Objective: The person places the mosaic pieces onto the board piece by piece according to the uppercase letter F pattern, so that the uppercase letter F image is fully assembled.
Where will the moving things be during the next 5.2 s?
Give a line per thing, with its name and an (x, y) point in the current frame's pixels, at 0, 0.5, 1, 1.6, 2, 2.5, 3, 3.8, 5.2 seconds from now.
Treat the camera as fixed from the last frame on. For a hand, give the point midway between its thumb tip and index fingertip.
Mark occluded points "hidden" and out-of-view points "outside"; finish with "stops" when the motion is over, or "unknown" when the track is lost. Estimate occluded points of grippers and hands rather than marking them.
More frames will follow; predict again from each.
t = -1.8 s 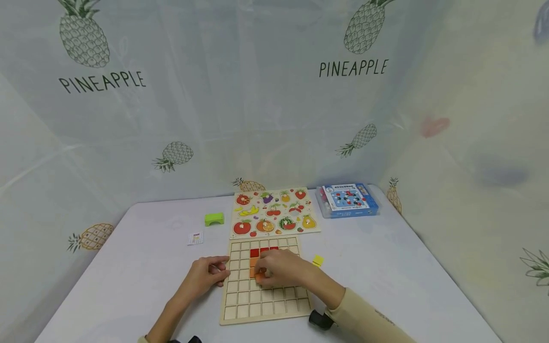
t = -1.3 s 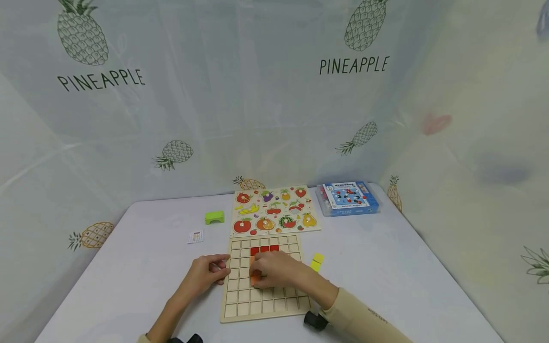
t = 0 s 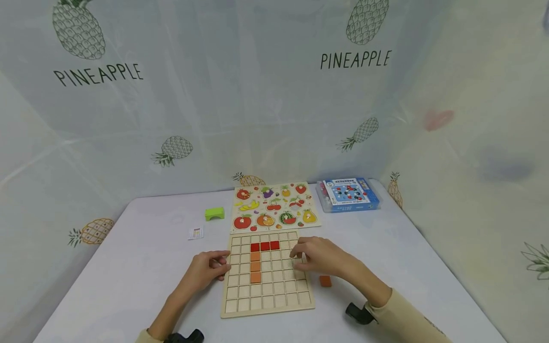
orange square tile: (325, 281) (325, 282) (325, 281) (325, 280) (318, 277) (292, 280) (271, 288) (256, 289) (256, 290)
right hand: (295, 267) (323, 283) (327, 287) (327, 286) (319, 283) (293, 286) (270, 293) (254, 296) (319, 258)

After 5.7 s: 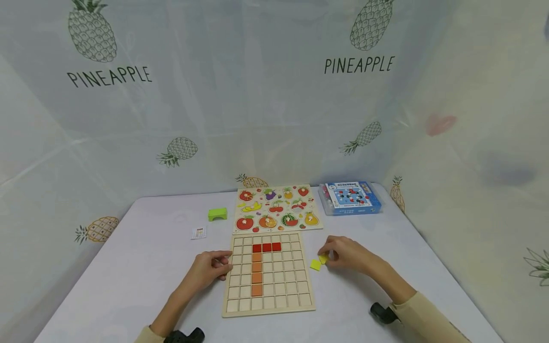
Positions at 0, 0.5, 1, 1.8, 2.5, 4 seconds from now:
yellow square tile: (323, 259) (324, 258) (321, 256) (286, 261) (269, 265) (267, 267)
right hand: (326, 264) (327, 264) (323, 261) (287, 267) (268, 271) (314, 269)

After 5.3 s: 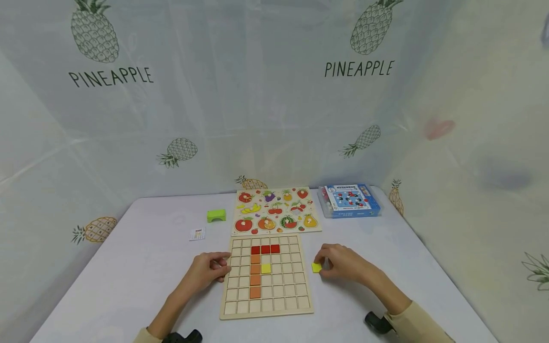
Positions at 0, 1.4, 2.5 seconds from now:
yellow square tile: (317, 268) (286, 266) (276, 268)
right hand: (321, 273) (288, 271) (279, 272)

